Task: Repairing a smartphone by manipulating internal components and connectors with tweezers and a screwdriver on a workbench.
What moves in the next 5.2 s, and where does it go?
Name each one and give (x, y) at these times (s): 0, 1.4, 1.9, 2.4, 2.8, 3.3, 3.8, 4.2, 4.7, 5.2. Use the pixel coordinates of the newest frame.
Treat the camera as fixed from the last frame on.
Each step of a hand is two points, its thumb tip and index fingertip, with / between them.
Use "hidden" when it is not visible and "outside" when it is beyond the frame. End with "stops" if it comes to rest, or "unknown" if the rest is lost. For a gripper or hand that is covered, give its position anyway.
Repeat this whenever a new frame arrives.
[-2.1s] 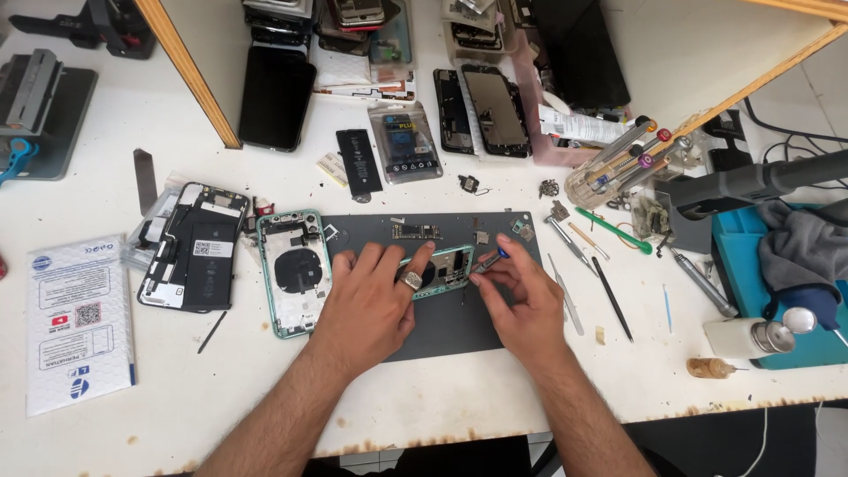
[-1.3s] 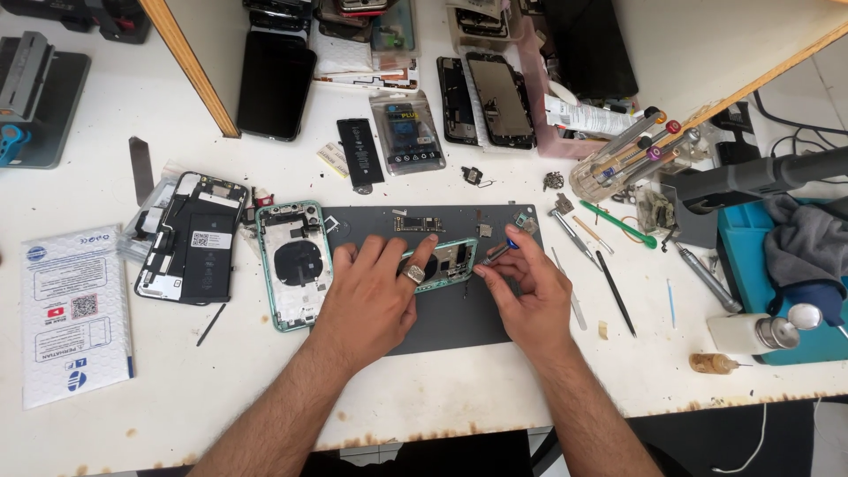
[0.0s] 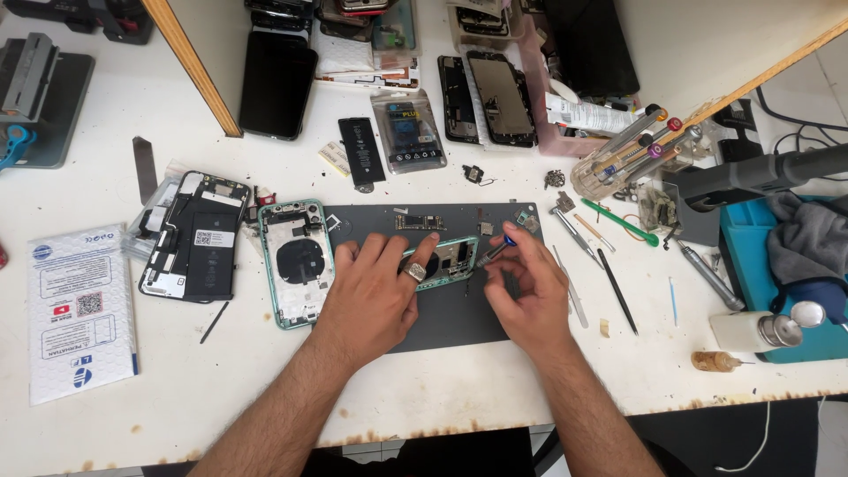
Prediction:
silver screwdriver with blue cap: (493, 252) (538, 255) (549, 252) (544, 197) (551, 184) (510, 248) (488, 252) (483, 250) stops
right hand: (492, 272)/(508, 225) (535, 270)/(529, 248) (539, 263)/(542, 244) (535, 210)/(535, 192) (543, 193)/(545, 174) (495, 267)/(525, 216) (479, 271)/(508, 227) (476, 269)/(501, 226) (473, 262)/(481, 222) (480, 263)/(484, 224)

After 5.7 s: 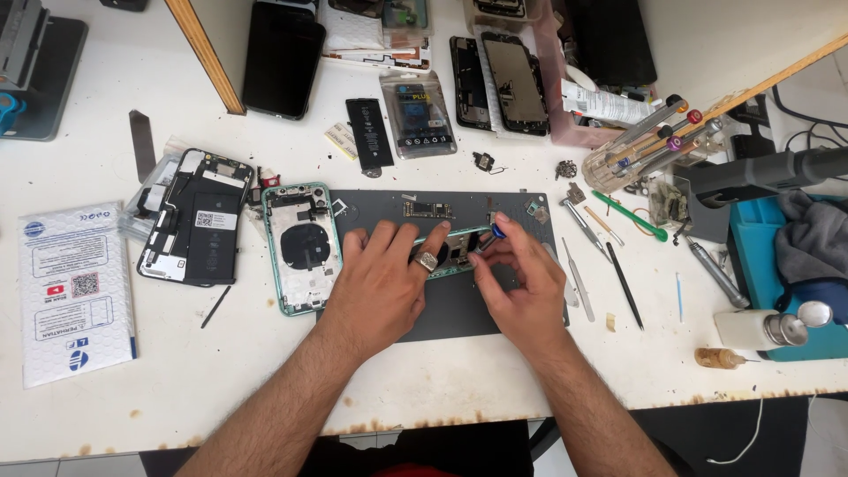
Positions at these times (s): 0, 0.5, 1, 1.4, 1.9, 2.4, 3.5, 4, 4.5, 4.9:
silver screwdriver with blue cap: (486, 242) (493, 243) (572, 237) (563, 243) (571, 251) (609, 264) (598, 275) stops
black tweezers: (624, 285) (624, 285) (624, 285) (624, 285) (624, 285) hidden (617, 297) (559, 281) (489, 287) (476, 286)
right hand: (480, 261)/(500, 215) (484, 265)/(515, 219) (558, 251)/(556, 232) (551, 256)/(545, 240) (561, 264)/(558, 243) (614, 281)/(616, 263) (585, 311)/(580, 297) (548, 276)/(522, 282) (498, 289)/(481, 274) (494, 285)/(476, 277)

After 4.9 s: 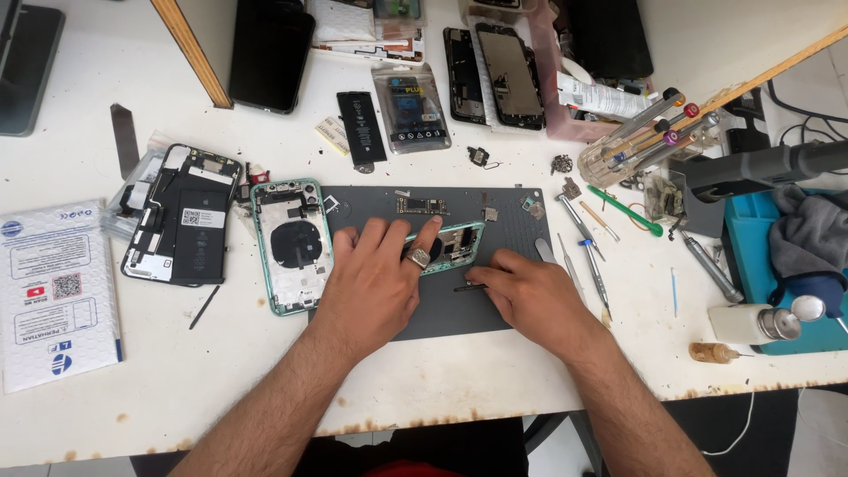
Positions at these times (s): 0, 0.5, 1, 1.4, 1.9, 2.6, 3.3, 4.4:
black tweezers: (473, 286) (470, 293) (549, 252) (537, 262) (526, 263) (523, 264) (524, 300) (509, 306)
right hand: (491, 282)/(472, 274) (485, 286)/(467, 277) (543, 248)/(517, 252) (509, 272)/(503, 262) (502, 272)/(497, 263) (501, 269)/(496, 262) (500, 296)/(496, 281) (489, 296)/(482, 286)

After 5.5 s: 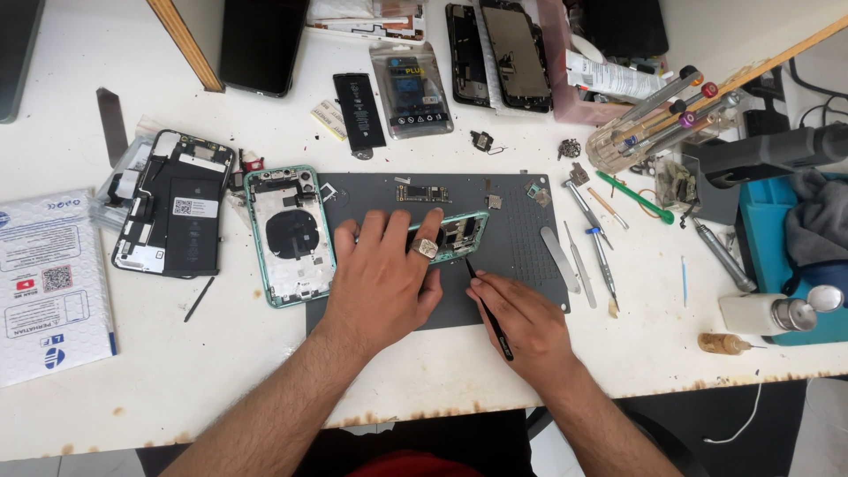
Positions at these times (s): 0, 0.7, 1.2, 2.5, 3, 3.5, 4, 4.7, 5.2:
black tweezers: (490, 313) (488, 309) (488, 309) (494, 306) (501, 301) stops

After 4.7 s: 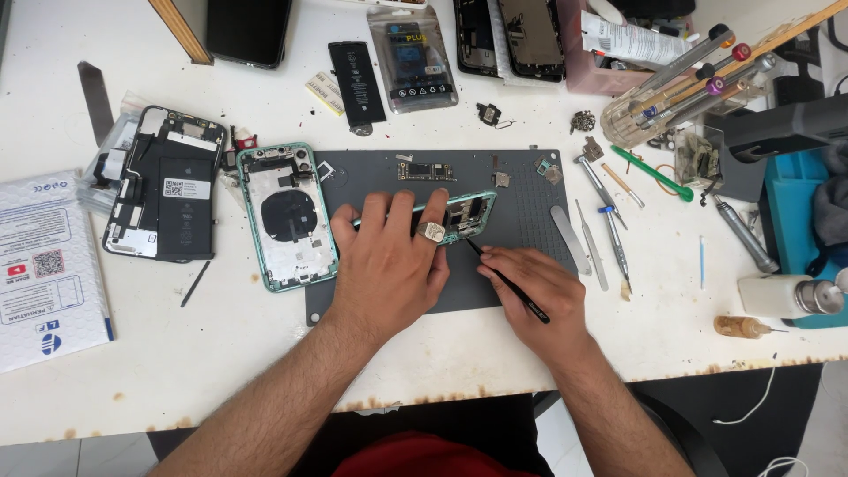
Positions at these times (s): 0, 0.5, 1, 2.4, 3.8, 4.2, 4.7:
black tweezers: (510, 282) (507, 286) (506, 286) (525, 270) stops
right hand: (482, 269)/(476, 259) (480, 272)/(475, 262) (480, 272)/(475, 262) (495, 265)/(493, 250) (495, 262)/(488, 252) stops

